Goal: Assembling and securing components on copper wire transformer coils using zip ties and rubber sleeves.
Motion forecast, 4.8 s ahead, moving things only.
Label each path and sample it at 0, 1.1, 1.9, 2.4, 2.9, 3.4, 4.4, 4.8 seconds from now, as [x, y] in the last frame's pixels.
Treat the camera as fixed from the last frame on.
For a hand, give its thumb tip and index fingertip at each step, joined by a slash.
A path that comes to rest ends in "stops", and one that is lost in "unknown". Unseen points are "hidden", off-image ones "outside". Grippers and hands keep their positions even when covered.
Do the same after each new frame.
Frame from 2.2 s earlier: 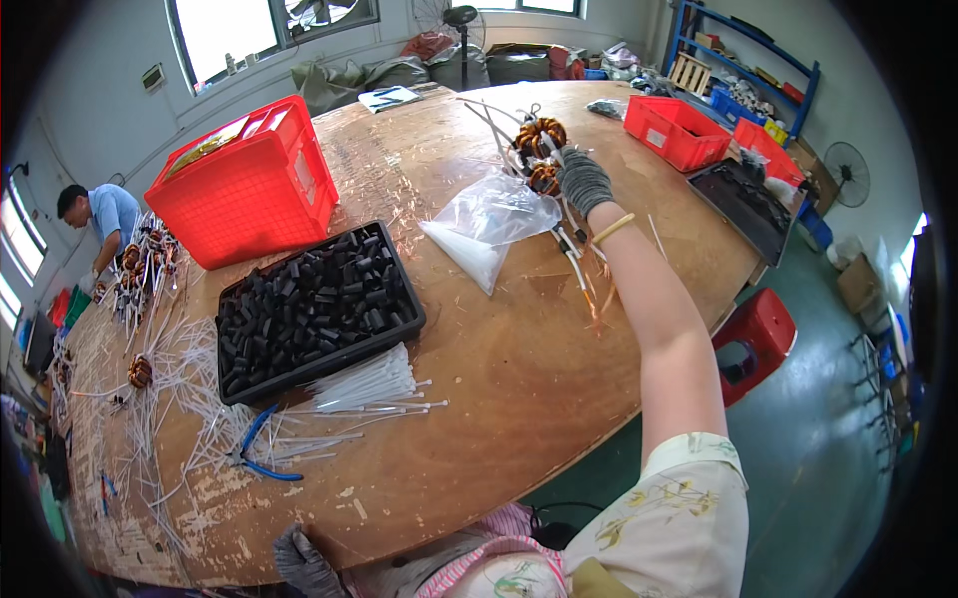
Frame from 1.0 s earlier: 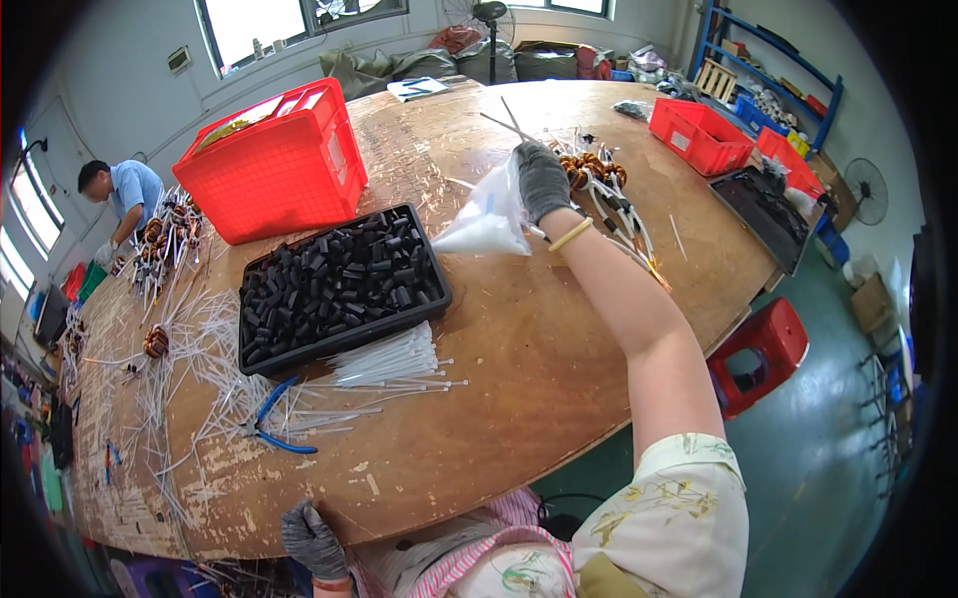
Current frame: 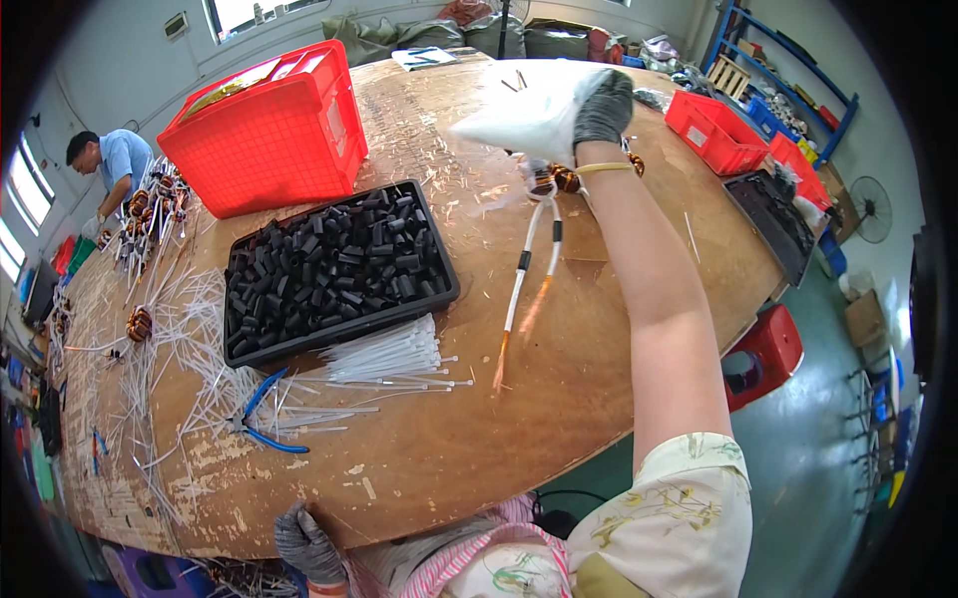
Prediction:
clear plastic bag of white pieces: [527, 112] [520, 270] [478, 269] [410, 195] stops
copper coil with black-sleeved leads: [552, 178] [552, 178] [552, 178] [552, 178] [548, 170] [555, 148] hidden hidden
left hand: [302, 514]/[302, 508] [297, 513]/[298, 508] [303, 514]/[303, 509] [302, 516]/[302, 512] [298, 518]/[300, 516] [297, 519]/[300, 516] [288, 551]/[279, 540] [285, 582]/[273, 584]
right hand: [605, 69]/[602, 75] [523, 282]/[520, 248] [454, 223]/[462, 215] [507, 165]/[534, 139] [548, 188]/[558, 165] [552, 163]/[561, 141] [481, 336]/[469, 319] [387, 489]/[371, 468]

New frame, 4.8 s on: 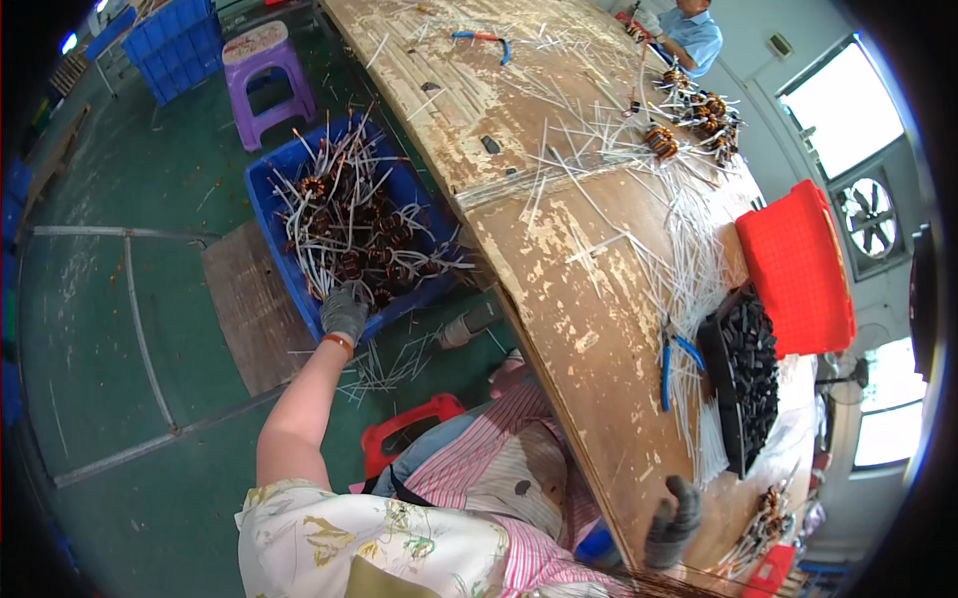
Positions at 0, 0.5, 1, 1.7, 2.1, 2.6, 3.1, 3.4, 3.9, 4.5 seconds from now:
copper coil with white leads: hidden hidden hidden [336, 217] [322, 148] [557, 136] [551, 134] [533, 127] [539, 137] [584, 368]
copper coil with white leads: hidden hidden hidden hidden [474, 128] [632, 116] [659, 157] stops
left hand: [365, 301]/[352, 281] [441, 253]/[449, 251] [358, 220]/[364, 218] [286, 103]/[296, 131] outside outside [621, 91]/[602, 66] [544, 185]/[536, 144] [519, 131]/[512, 138] [546, 436]/[561, 426]
right hand: [667, 497]/[676, 479] [599, 466]/[621, 437] [599, 464]/[614, 440] [603, 457]/[616, 435] [605, 466]/[620, 448] [608, 470]/[615, 451] [612, 469]/[615, 449] [612, 462]/[615, 446] [617, 448]/[614, 438] [606, 460]/[631, 420]

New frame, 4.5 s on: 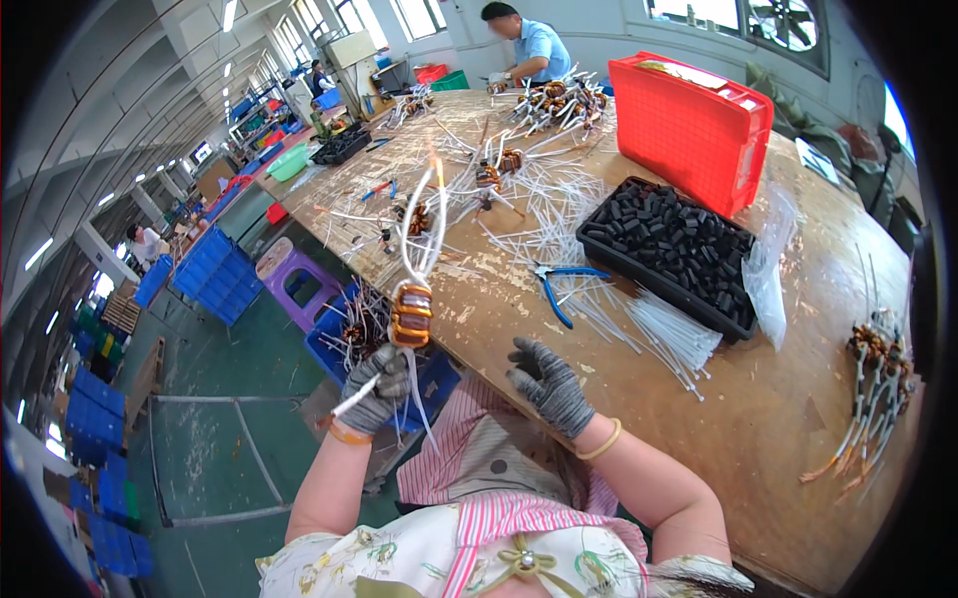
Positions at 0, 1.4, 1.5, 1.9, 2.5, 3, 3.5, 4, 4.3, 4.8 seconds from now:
copper coil with white leads: [412, 315] [435, 310] [431, 311] [448, 297] [440, 299] [451, 306] [439, 306] [440, 306] [445, 304] [451, 303]
blue-handled cutters: [558, 284] [558, 284] [558, 284] [558, 284] [558, 284] [558, 284] [560, 284] [514, 288] [491, 290] [488, 292]
left hand: [383, 349]/[397, 345] [452, 319]/[426, 293] [445, 318]/[424, 293] [456, 320]/[443, 286] [452, 316]/[438, 286] [456, 318]/[446, 289] [453, 314]/[439, 290] [452, 312]/[438, 290] [453, 317]/[441, 289] [459, 311]/[446, 291]
right hand: [506, 381]/[514, 343] [443, 330]/[449, 296] [449, 310]/[455, 280] [474, 291]/[470, 286] [475, 308]/[469, 291] [445, 262]/[444, 269] [570, 320]/[590, 271] [528, 309]/[530, 287] [513, 309]/[504, 276] [516, 305]/[498, 273]

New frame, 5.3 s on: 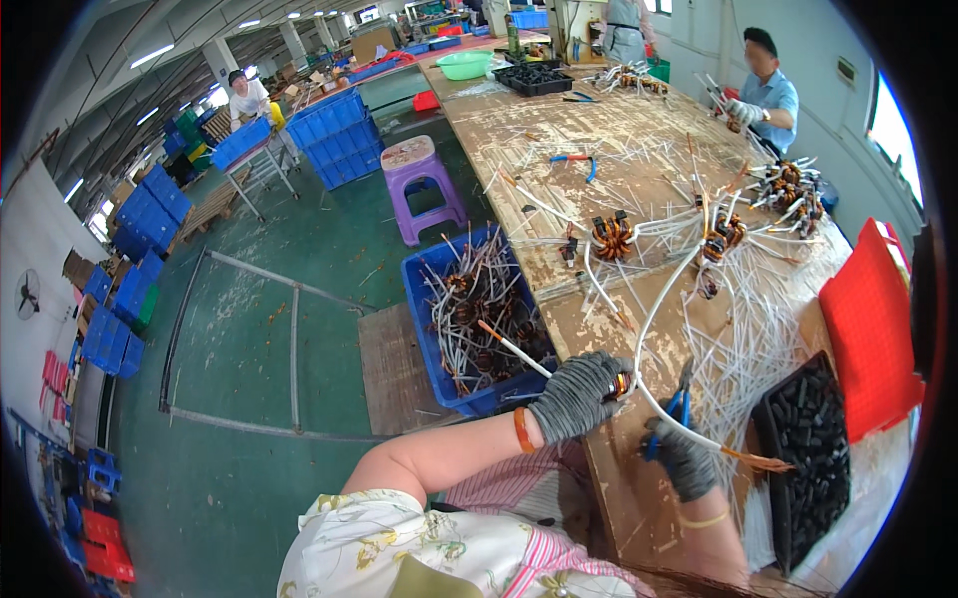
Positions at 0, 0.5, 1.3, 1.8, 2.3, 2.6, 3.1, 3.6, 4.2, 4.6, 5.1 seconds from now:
copper coil with white leads: [618, 383] [629, 383] [434, 279] [604, 346] [626, 368] [623, 367] [621, 372] [621, 368] [632, 386] [621, 384] [598, 289]
blue-handled cutters: [677, 404] [692, 385] [690, 385] [699, 379] [700, 401] [700, 400] [691, 391] [706, 404] [723, 427] stops
left hand: [622, 400]/[627, 367] [604, 395]/[637, 401] [475, 310]/[468, 261] [609, 371]/[612, 329] [627, 393]/[635, 354] [623, 391]/[636, 350] [622, 392]/[636, 353] [621, 392]/[635, 351] [622, 397]/[636, 360] [591, 396]/[588, 371] [614, 336]/[611, 331]
right hand: [665, 418]/[662, 409] [686, 392]/[682, 371] [674, 388]/[676, 367] [667, 387]/[674, 356] [670, 416]/[681, 384] [693, 420]/[707, 380] [691, 416]/[694, 374] [691, 427]/[701, 417] [682, 358]/[686, 338] [711, 358]/[687, 362] [572, 426]/[588, 391]

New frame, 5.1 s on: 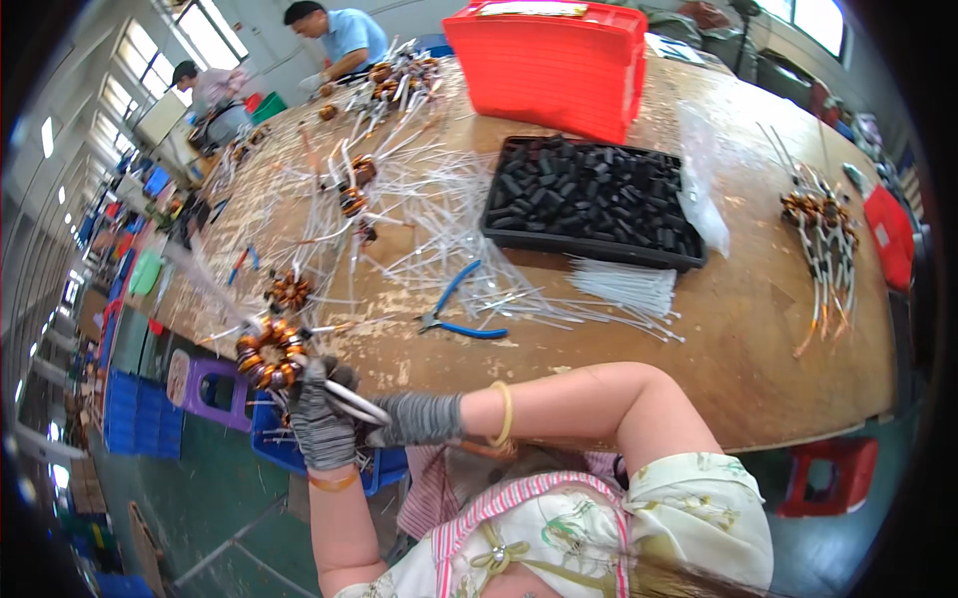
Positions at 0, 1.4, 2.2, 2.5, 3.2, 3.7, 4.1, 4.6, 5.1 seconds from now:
copper coil with white leads: [272, 353] [415, 361] [409, 362] [422, 356] [417, 351] [412, 354] [411, 353] [426, 351] [426, 352]
black rubber sleeve: hidden hidden hidden hidden hidden hidden [641, 191] [670, 322] [681, 315]
left hand: [314, 361]/[315, 358] [477, 371]/[461, 371] [482, 383]/[470, 371] [571, 363]/[579, 338] [612, 354]/[615, 335] [625, 355]/[623, 339] [623, 348]/[623, 328] stops
right hand: [371, 433]/[357, 401] [632, 347]/[632, 344] [614, 325]/[590, 327] [625, 336]/[602, 339] [689, 292]/[665, 298] [607, 189]/[594, 162] [646, 185]/[640, 172] [664, 336]/[670, 289] [682, 315]/[678, 307]

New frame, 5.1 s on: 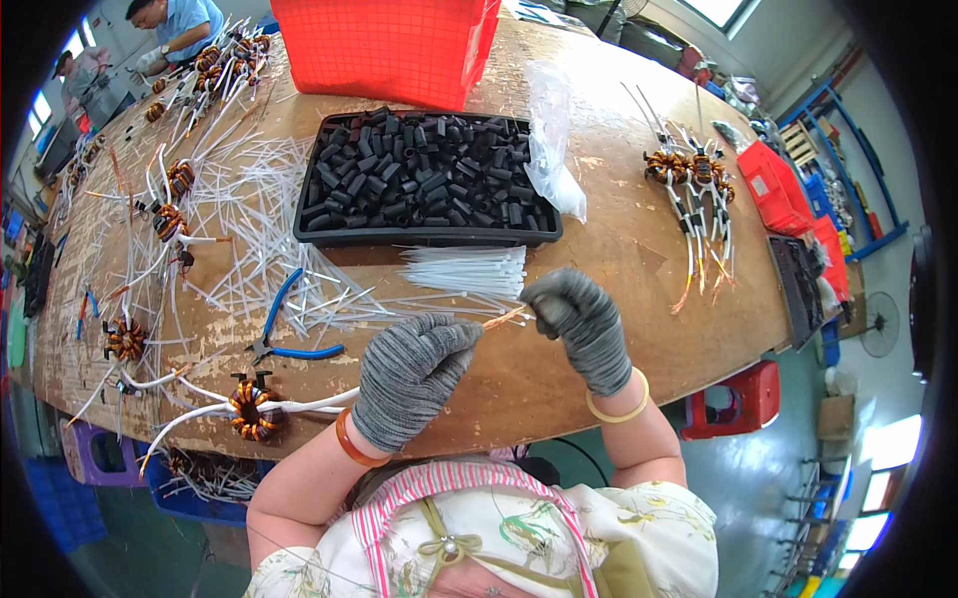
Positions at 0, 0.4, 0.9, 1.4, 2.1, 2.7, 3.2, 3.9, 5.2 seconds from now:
black rubber sleeve: [536, 306] [536, 300] [532, 302] [512, 316] [490, 322] [470, 322] [441, 346] [363, 388] [350, 400]
right hand: [537, 308]/[531, 298] [559, 289]/[539, 265] [548, 291]/[534, 268] [524, 304]/[511, 277] [501, 313]/[495, 289] [480, 327]/[472, 311] [442, 360]/[432, 335] [366, 409]/[361, 389] [451, 395]/[432, 412]

